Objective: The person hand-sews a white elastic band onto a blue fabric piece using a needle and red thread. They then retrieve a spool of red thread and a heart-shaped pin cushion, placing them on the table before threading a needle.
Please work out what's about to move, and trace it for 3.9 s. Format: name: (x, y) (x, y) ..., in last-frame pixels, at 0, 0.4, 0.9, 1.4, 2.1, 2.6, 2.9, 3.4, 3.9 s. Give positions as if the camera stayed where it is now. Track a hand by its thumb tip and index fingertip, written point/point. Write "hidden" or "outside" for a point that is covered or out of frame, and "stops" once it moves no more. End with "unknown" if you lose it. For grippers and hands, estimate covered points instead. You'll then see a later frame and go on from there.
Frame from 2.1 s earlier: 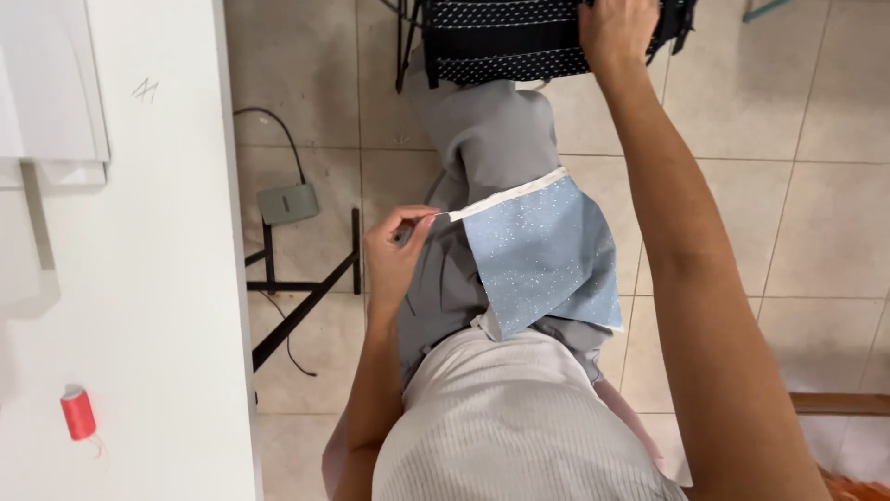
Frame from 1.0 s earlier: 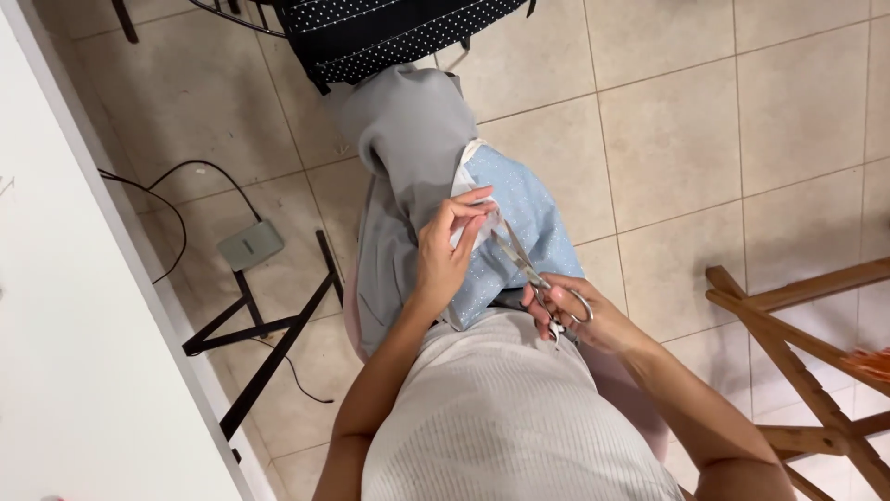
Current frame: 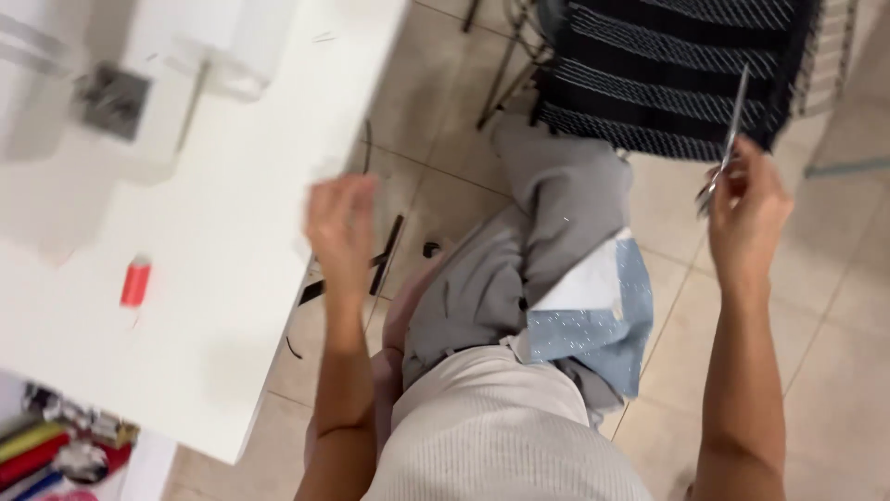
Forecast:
blue fabric piece with white band: (591, 309) (591, 309) (605, 303) (570, 287) (565, 306) (580, 305) (636, 282) (603, 321) (588, 273)
large silver scissors: (729, 150) (682, 56) hidden hidden hidden (662, 99) stops
left hand: (376, 187)/(374, 180) (282, 179)/(277, 164) (586, 301)/(612, 265) (546, 230)/(546, 215) (553, 239)/(555, 237) (542, 266)/(544, 263) (520, 287)/(527, 271) (512, 344)/(512, 340) (527, 218)/(523, 217)
right hand: (723, 177)/(734, 138) (701, 79)/(701, 69) (693, 143)/(696, 127) (621, 242)/(616, 237) (568, 235)/(573, 230) (620, 266)/(637, 246) (766, 265)/(760, 252) (735, 411)/(742, 404) (680, 237)/(691, 242)

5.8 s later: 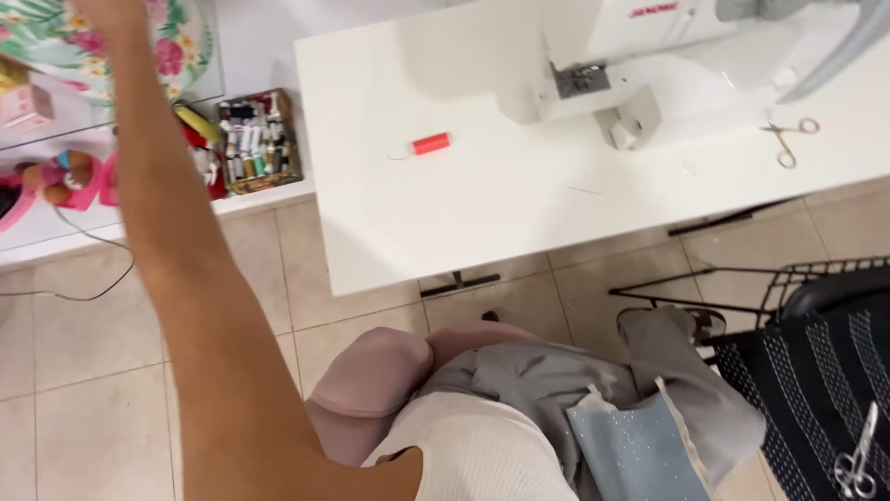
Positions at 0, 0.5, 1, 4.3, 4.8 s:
blue fabric piece with white band: hidden hidden (639, 461) outside outside

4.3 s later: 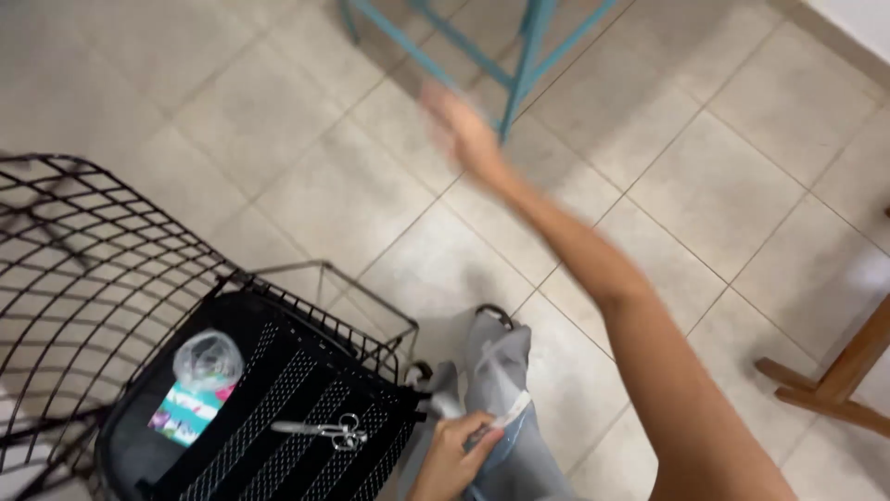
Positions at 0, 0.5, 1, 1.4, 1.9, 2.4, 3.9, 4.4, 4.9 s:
blue fabric piece with white band: (503, 434) (505, 357) (467, 344) (447, 479) outside outside (458, 458) (435, 488) (442, 477)
pink heart-shaped pin holder: hidden hidden hidden (196, 248) outside outside stops
left hand: (496, 429)/(495, 419) (500, 399)/(496, 407) (492, 373)/(496, 377) (500, 437)/(503, 430) outside outside (383, 473)/(383, 461) outside (383, 484)/(383, 476)

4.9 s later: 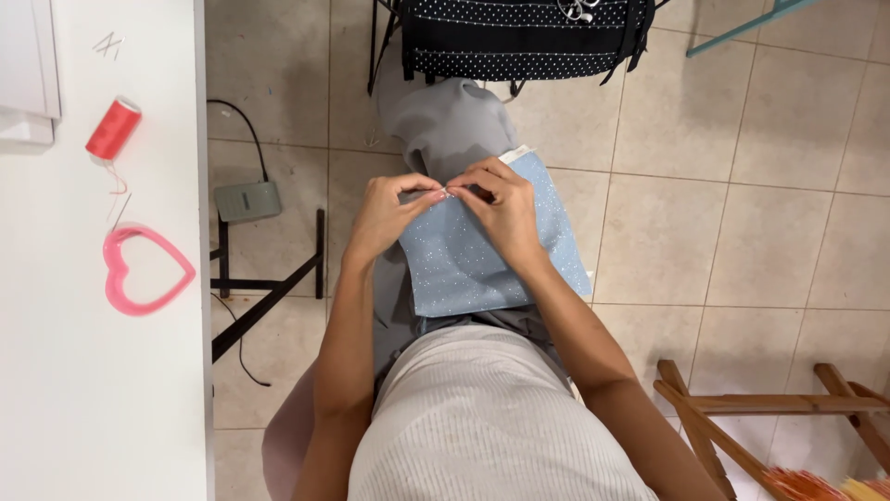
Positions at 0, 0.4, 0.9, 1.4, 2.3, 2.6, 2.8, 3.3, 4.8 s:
blue fabric piece with white band: (489, 244) (473, 242) (473, 252) (470, 245) (484, 242) (505, 233) (497, 222) (471, 246) (490, 235)
bunch of metal pins: hidden hidden hidden (490, 152) hidden hidden hidden (153, 250) (153, 250)
left hand: (439, 196)/(443, 193) (422, 209)/(424, 200) (474, 174)/(476, 171) (449, 189)/(448, 179) (461, 173)/(462, 166) (472, 177)/(473, 166) (448, 190)/(448, 179) (453, 198)/(455, 177) (394, 179)/(397, 169)
right hand: (450, 190)/(452, 188) (481, 168)/(487, 169) (487, 168)/(490, 165) (500, 153)/(498, 153) (491, 131)/(491, 131) (232, 211)/(246, 202) (118, 280)/(132, 271) (384, 162)/(379, 110) (427, 163)/(425, 154)

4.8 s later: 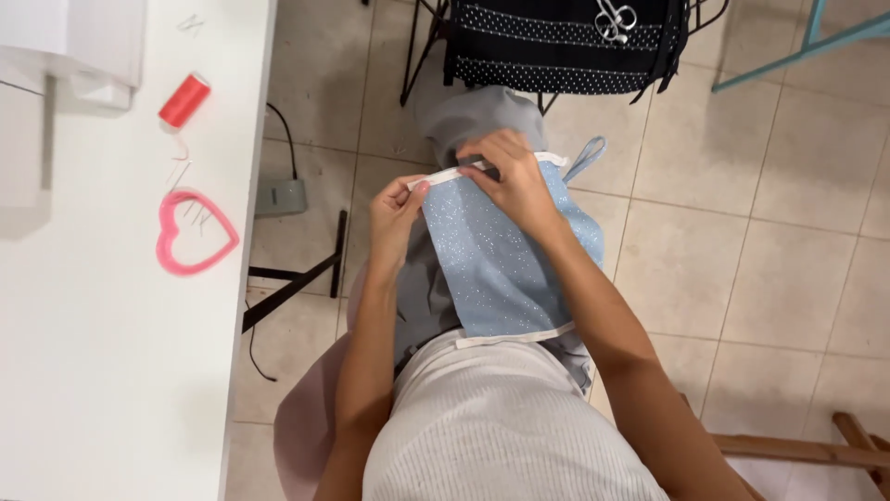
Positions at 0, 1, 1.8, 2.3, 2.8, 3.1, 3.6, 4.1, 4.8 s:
blue fabric piece with white band: (508, 253) (523, 220) (156, 365) (91, 361) (40, 300) stops
red thread spool: (184, 100) (184, 100) (184, 100) (148, 87) (217, 55) outside outside outside outside
pink heart-shaped pin holder: (195, 234) (195, 234) (122, 267) (142, 153) stops
left hand: (426, 183)/(429, 175) (424, 274)/(429, 260) (11, 425)/outside (22, 332)/outside (202, 108)/(179, 79) (243, 96)/(253, 88) (270, 185)/(262, 183) outside outside
right hand: (463, 168)/(462, 158) (592, 203)/(586, 163) (102, 260)/(46, 251) (139, 103)/(116, 83) (215, 60)/(197, 48) outside outside outside outside

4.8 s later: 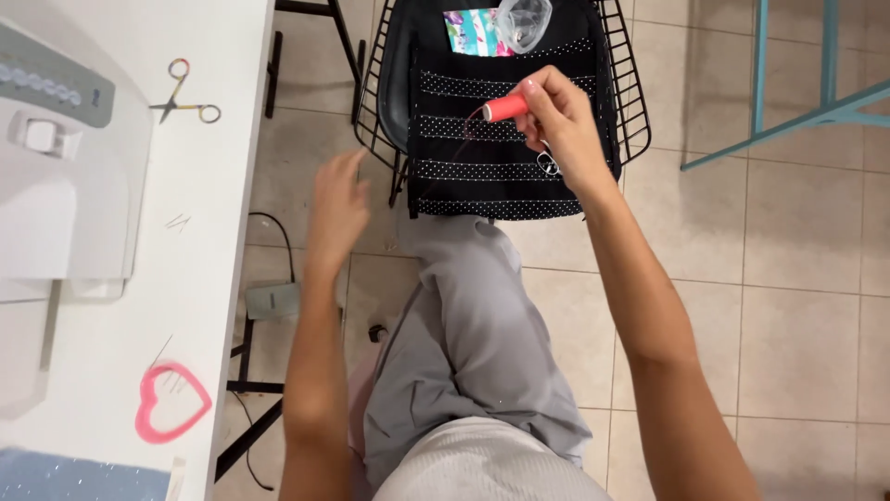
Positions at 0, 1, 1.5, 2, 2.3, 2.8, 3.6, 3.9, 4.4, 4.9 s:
large silver scissors: (549, 161) (540, 163) (493, 162) (513, 173) stops
red thread spool: (506, 107) (527, 102) stops
sewing needle: (163, 349) (163, 349) (163, 349) (187, 379) (200, 395) hidden hidden hidden hidden hidden
left hand: (366, 195)/(367, 153) (455, 147)/(454, 144) (449, 148)/(452, 149) (403, 301)/(402, 304) (363, 376)/(366, 379) (326, 433)/(325, 428) outside outside outside outside
right hand: (527, 86)/(518, 101) (535, 179)/(543, 177) (490, 182)/(492, 176) (309, 277)/(280, 277) (218, 429)/(160, 443) (236, 461)/(233, 456) outside/(454, 493) outside outside outside

